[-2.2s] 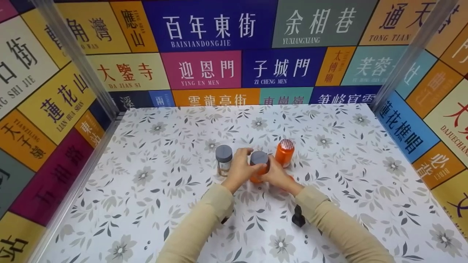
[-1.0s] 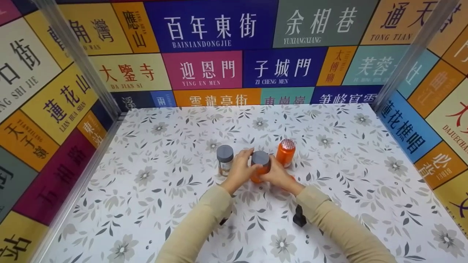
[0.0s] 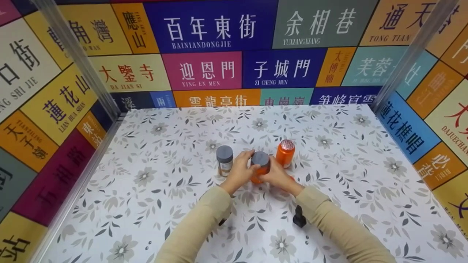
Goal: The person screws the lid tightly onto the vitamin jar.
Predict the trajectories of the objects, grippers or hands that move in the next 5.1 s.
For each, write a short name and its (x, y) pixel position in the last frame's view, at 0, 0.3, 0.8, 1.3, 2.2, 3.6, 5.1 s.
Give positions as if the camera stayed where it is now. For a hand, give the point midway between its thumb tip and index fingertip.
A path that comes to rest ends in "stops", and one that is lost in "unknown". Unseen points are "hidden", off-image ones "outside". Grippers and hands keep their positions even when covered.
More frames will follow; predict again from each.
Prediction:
orange vitamin jar with gray lid: (259, 174) (259, 175) (259, 175) (259, 174) (258, 175) (252, 159) (251, 157)
gray jar lid: (260, 159) (260, 158) (260, 159) (261, 159) (260, 159) (253, 145) (253, 144)
left hand: (262, 155) (263, 155) (264, 156) (263, 154) (265, 157) (249, 169) (246, 170)
right hand: (264, 164) (264, 164) (264, 164) (263, 164) (263, 164) (258, 151) (294, 151)

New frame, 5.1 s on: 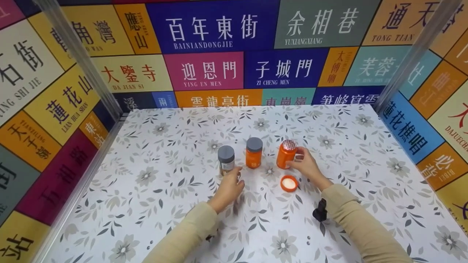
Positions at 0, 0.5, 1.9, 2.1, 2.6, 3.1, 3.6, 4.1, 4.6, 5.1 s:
orange foil-sealed vitamin jar: (286, 155) (286, 156) (261, 178) stops
orange jar lid: (290, 183) (290, 183) hidden hidden (288, 183) (288, 183) (284, 175) (280, 167) (276, 165) (263, 167)
left hand: (248, 171) (248, 172) (249, 174) (251, 173) (264, 173) (266, 174) stops
right hand: (296, 151) (292, 149) (266, 171) (273, 172) (291, 180) (292, 181) (287, 174) (281, 165) (277, 163) (265, 165)

